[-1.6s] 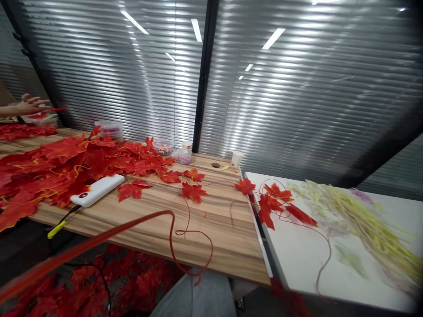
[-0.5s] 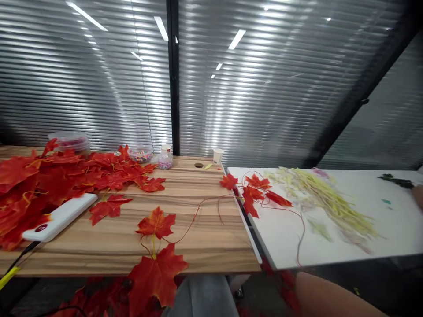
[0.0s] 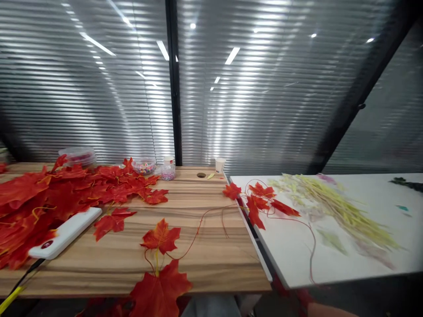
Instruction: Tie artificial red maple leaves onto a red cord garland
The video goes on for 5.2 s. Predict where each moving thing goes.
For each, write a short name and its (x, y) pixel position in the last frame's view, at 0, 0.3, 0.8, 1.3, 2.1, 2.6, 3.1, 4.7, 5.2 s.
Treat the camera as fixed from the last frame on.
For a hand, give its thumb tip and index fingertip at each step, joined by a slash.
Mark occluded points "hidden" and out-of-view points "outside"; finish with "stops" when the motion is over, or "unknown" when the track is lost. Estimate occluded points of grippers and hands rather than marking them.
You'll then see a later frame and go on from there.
red cord garland with maple leaves: hidden hidden (93, 316) (167, 199) (232, 179) (253, 186) (228, 212) (212, 198) (215, 193)

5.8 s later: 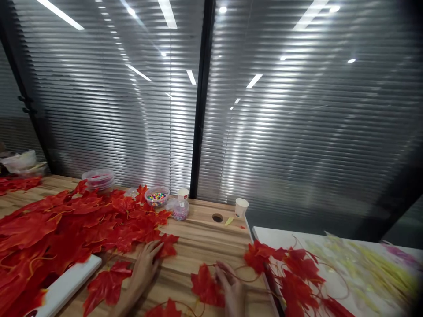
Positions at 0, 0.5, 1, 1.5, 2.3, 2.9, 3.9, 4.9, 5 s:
red artificial maple leaf sprig: (167, 245) (173, 243) (179, 253) (202, 258) (210, 260) (212, 259) (203, 265) stops
left hand: (158, 258)/(166, 244) (166, 246)/(169, 245) (178, 260)/(177, 254) (193, 266)/(191, 253) (196, 280)/(195, 268) (197, 277)/(197, 268) (196, 283)/(200, 275) stops
right hand: (217, 268)/(217, 262) (214, 268)/(216, 265) (209, 272)/(209, 271) (208, 274)/(208, 273) (205, 278)/(206, 275) (207, 278)/(205, 272) (205, 278)/(205, 274) (205, 279)/(203, 277) (205, 279)/(202, 277)

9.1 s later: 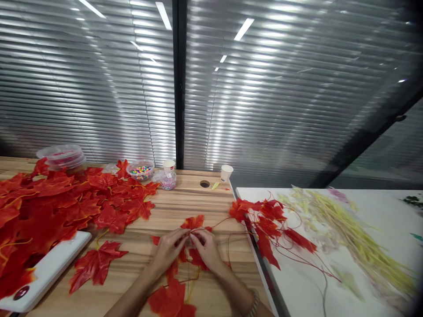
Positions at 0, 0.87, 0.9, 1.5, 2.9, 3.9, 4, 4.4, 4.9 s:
right hand: (192, 236)/(188, 235) (195, 230)/(193, 231) (196, 230)/(194, 232) (199, 227)/(197, 228) (206, 223)/(203, 229) (205, 223)/(202, 227) stops

